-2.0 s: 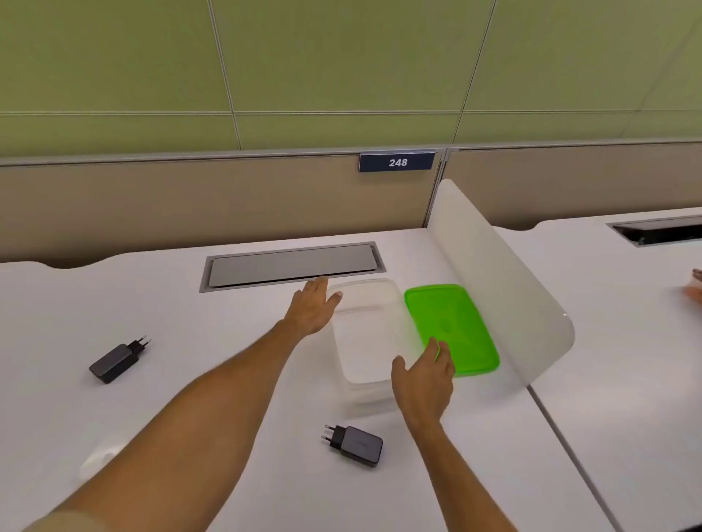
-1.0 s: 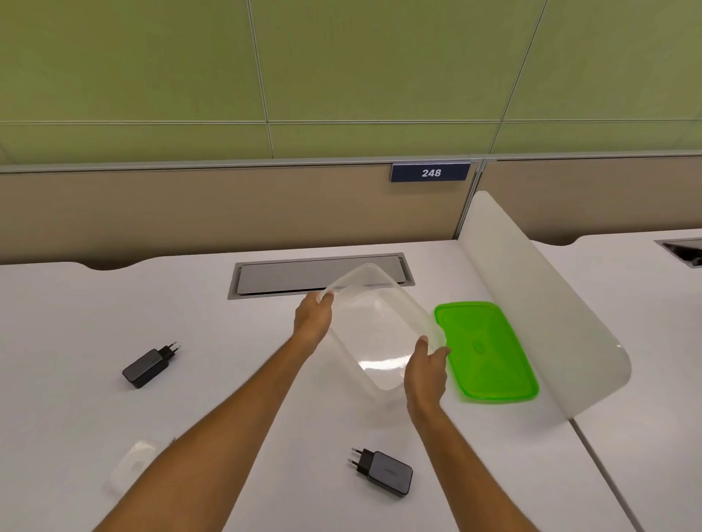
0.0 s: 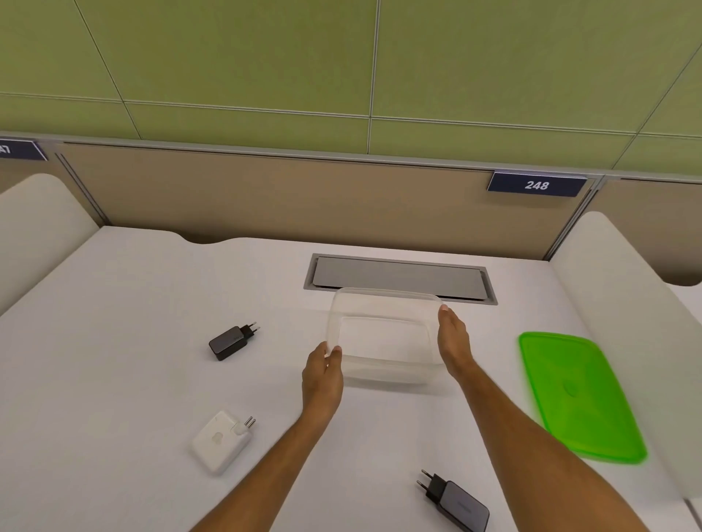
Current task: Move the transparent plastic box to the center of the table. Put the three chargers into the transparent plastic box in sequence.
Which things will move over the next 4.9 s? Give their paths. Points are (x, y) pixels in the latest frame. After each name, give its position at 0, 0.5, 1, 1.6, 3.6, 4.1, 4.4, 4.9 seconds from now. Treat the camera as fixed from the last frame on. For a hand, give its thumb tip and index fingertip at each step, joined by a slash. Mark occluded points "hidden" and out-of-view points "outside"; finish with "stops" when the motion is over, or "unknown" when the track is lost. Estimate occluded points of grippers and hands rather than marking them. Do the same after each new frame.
large dark gray charger: (458, 503) (458, 503) (458, 510) (442, 471) (360, 347) stops
white square charger: (220, 441) (220, 441) (220, 441) (220, 441) (220, 441) (214, 448) (229, 399) (331, 300)
left hand: (334, 349)/(327, 343) (321, 410)/(306, 384) (318, 426)/(305, 396) (319, 427)/(305, 394) unknown
right hand: (444, 308)/(445, 309) (441, 353)/(449, 343) (422, 492)/(434, 457) (431, 472)/(428, 447) (235, 461)/(203, 423) (232, 453)/(206, 425) (240, 420)/(225, 376) (332, 322)/(343, 281)

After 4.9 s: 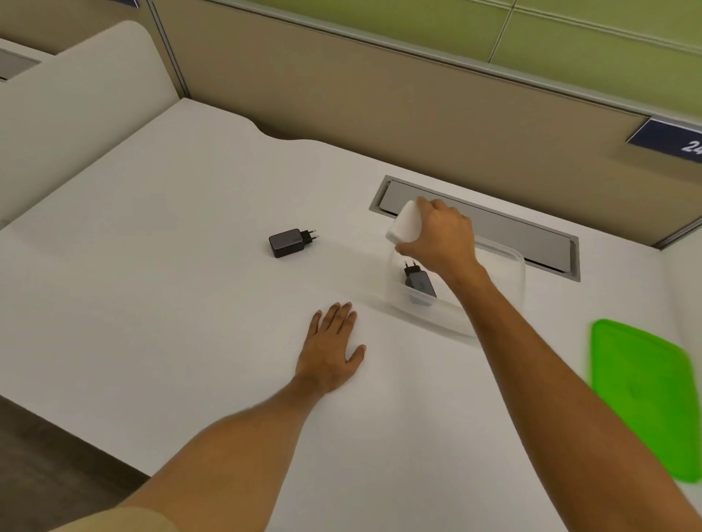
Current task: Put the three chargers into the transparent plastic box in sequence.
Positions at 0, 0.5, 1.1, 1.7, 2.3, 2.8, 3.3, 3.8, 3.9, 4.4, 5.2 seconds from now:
white square charger: (408, 224) (464, 288) (465, 301) stops
small black charger: (288, 242) (288, 242) (288, 242) (288, 242) (288, 242) (283, 244) (290, 240) (349, 190) (380, 192) (446, 245) (440, 264)
right hand: (401, 248)/(424, 207) (449, 298)/(472, 275) (453, 305)/(470, 290) (368, 219)/(377, 215) (305, 254)/(295, 235) (294, 254)/(282, 231) (301, 245)/(294, 231) (358, 201)/(360, 178) (384, 204)/(388, 181) (446, 257)/(453, 242) (445, 263)/(449, 243)

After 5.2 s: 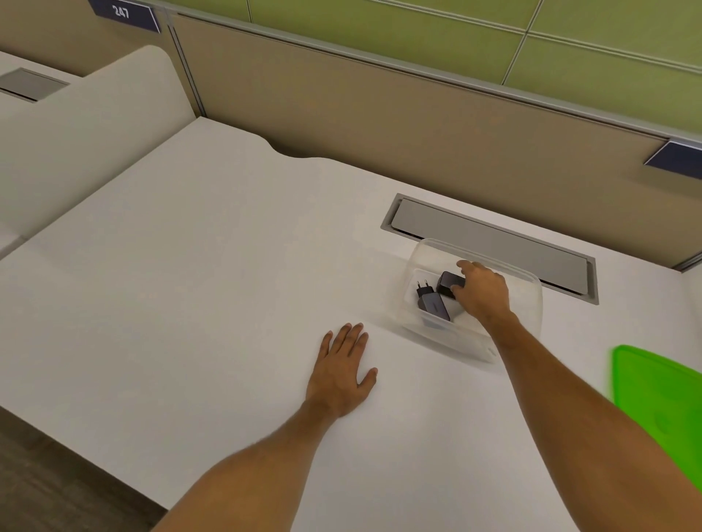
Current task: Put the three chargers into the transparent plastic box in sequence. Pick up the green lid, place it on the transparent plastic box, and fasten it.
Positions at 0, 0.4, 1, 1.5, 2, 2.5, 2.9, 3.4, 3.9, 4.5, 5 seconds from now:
green plastic lid: (662, 415) (662, 415) (662, 415) (662, 415) (663, 431) (683, 384) (603, 308) (488, 266) (460, 272) (458, 290) (460, 292)
left hand: (372, 365)/(362, 331) (372, 366)/(362, 332) (371, 368)/(362, 334) (371, 370)/(363, 335) (371, 366)/(362, 332) (403, 340)/(384, 295) (431, 308)/(418, 277) (428, 275)/(427, 250) (408, 268)/(413, 259) (413, 285)/(407, 266) (406, 270)/(407, 287)
right hand: (459, 284)/(462, 263) (490, 274)/(494, 255) (584, 352)/(592, 333) (614, 467)/(633, 451) (644, 502)/(647, 493) outside outside (621, 233)/(638, 244) (540, 265)/(550, 259) (526, 289)/(544, 279) (532, 290)/(550, 283)

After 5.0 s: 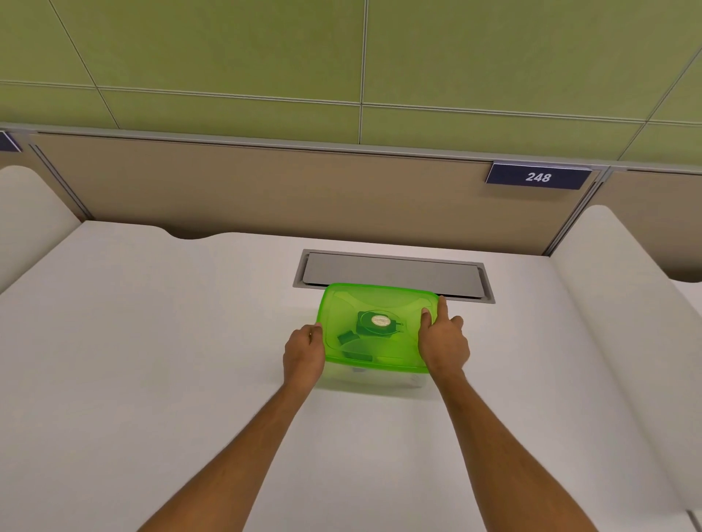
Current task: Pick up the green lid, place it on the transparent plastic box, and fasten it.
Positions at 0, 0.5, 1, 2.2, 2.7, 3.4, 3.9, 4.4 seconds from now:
left hand: (316, 325)/(322, 340) (312, 321)/(316, 339) (318, 306)/(317, 325) (336, 272)/(332, 287) (340, 270)/(333, 289) (375, 313)/(353, 282) stops
right hand: (429, 310)/(444, 299) (430, 311)/(445, 301) (430, 311)/(447, 301) (429, 311)/(446, 301) (429, 311)/(445, 300) (426, 311)/(440, 304) (428, 279)/(433, 297) (433, 295)/(432, 304)

